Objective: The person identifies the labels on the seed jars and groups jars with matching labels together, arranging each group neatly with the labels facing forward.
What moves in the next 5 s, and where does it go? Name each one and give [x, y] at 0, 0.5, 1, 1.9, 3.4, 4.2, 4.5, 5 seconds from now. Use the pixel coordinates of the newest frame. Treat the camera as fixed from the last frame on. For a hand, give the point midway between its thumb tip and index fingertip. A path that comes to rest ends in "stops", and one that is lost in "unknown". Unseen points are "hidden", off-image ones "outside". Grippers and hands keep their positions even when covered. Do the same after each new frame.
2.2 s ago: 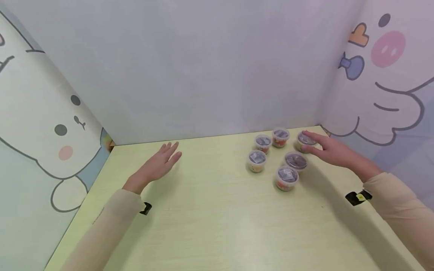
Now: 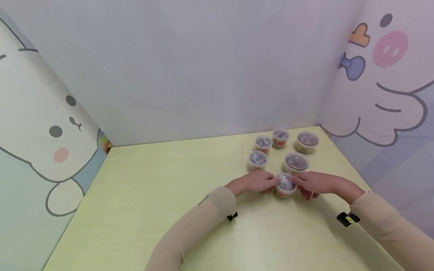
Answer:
small seed jar with red label: [285, 185] [285, 185] [285, 179] [238, 155] [227, 148] stops
left hand: [278, 187] [279, 187] [278, 180] [233, 154] [220, 149] [217, 147] stops
right hand: [297, 187] [297, 187] [295, 179] [244, 145] [232, 137] [230, 141] stops

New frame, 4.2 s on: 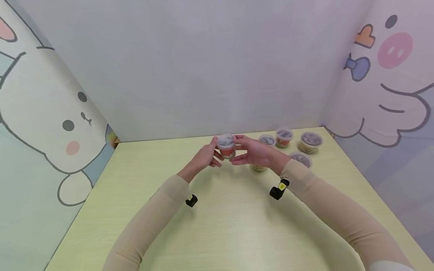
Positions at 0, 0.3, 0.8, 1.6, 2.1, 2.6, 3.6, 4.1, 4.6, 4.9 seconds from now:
small seed jar with red label: [227, 147] [227, 146] [228, 147] [224, 146] [218, 146] [199, 145] [183, 143] stops
left hand: [220, 145] [222, 145] [222, 143] [220, 141] [215, 140] [194, 139] [176, 144] [178, 144] [175, 143] [174, 142]
right hand: [233, 139] [233, 138] [233, 138] [230, 137] [225, 138] [204, 140] [189, 140] stops

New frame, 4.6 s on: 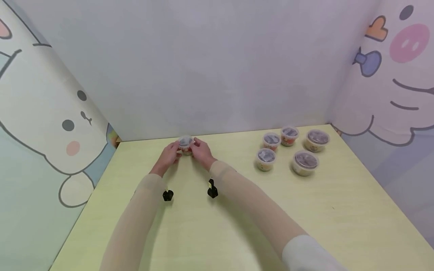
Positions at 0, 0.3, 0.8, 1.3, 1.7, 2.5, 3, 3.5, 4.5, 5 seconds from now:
small seed jar with orange label: [266, 159] [266, 159] [266, 159] [266, 159] [266, 159] [266, 159] [273, 165] [274, 173] [271, 165] [268, 165]
left hand: [177, 142] [176, 142] [175, 143] [174, 143] [207, 147] [257, 158] [255, 156] [261, 156] [261, 160] [260, 163]
right hand: [191, 140] [191, 141] [192, 141] [208, 146] [229, 148] [272, 152] [271, 153] [271, 155] stops

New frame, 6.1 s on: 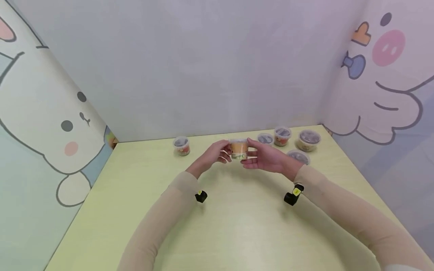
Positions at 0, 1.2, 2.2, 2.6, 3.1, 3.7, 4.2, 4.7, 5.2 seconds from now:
small seed jar with orange label: [239, 150] [233, 151] [230, 152] [232, 153] [231, 151] [224, 153] [202, 159] [184, 166] [180, 174]
left hand: [231, 146] [226, 149] [225, 150] [224, 148] [225, 146] [217, 146] [195, 152] [175, 159] [171, 168]
right hand: [246, 142] [241, 143] [237, 141] [238, 142] [238, 140] [230, 145] [209, 154] [189, 161] [183, 169]

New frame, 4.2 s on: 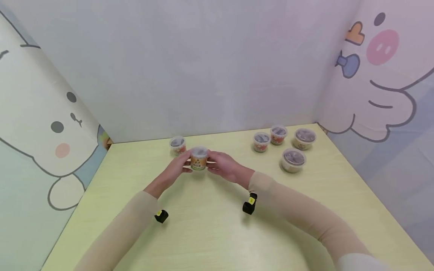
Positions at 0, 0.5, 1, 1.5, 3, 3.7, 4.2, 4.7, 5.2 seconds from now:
small seed jar with orange label: [199, 159] [181, 166] [177, 174] [176, 177] stops
left hand: [192, 152] [172, 159] [167, 169] [168, 172] [171, 167] [218, 165] [254, 167] [281, 159] [287, 154]
right hand: [206, 154] [186, 161] [180, 169] [179, 172] [185, 177] [255, 177] [294, 167] [303, 156] [303, 155]

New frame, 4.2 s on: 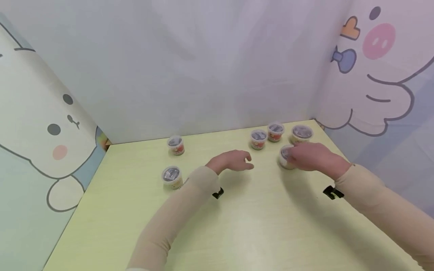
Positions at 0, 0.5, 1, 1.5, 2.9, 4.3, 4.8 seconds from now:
wide seed jar with yellow label: [288, 157] [288, 157] [291, 158] [291, 158] [292, 159] [279, 150] [258, 144]
left hand: [253, 165] [280, 155] [286, 151] [287, 152] [288, 151] [273, 143] [245, 143]
right hand: [293, 163] [301, 152] [302, 152] [302, 152] [303, 152] [286, 142] [266, 133]

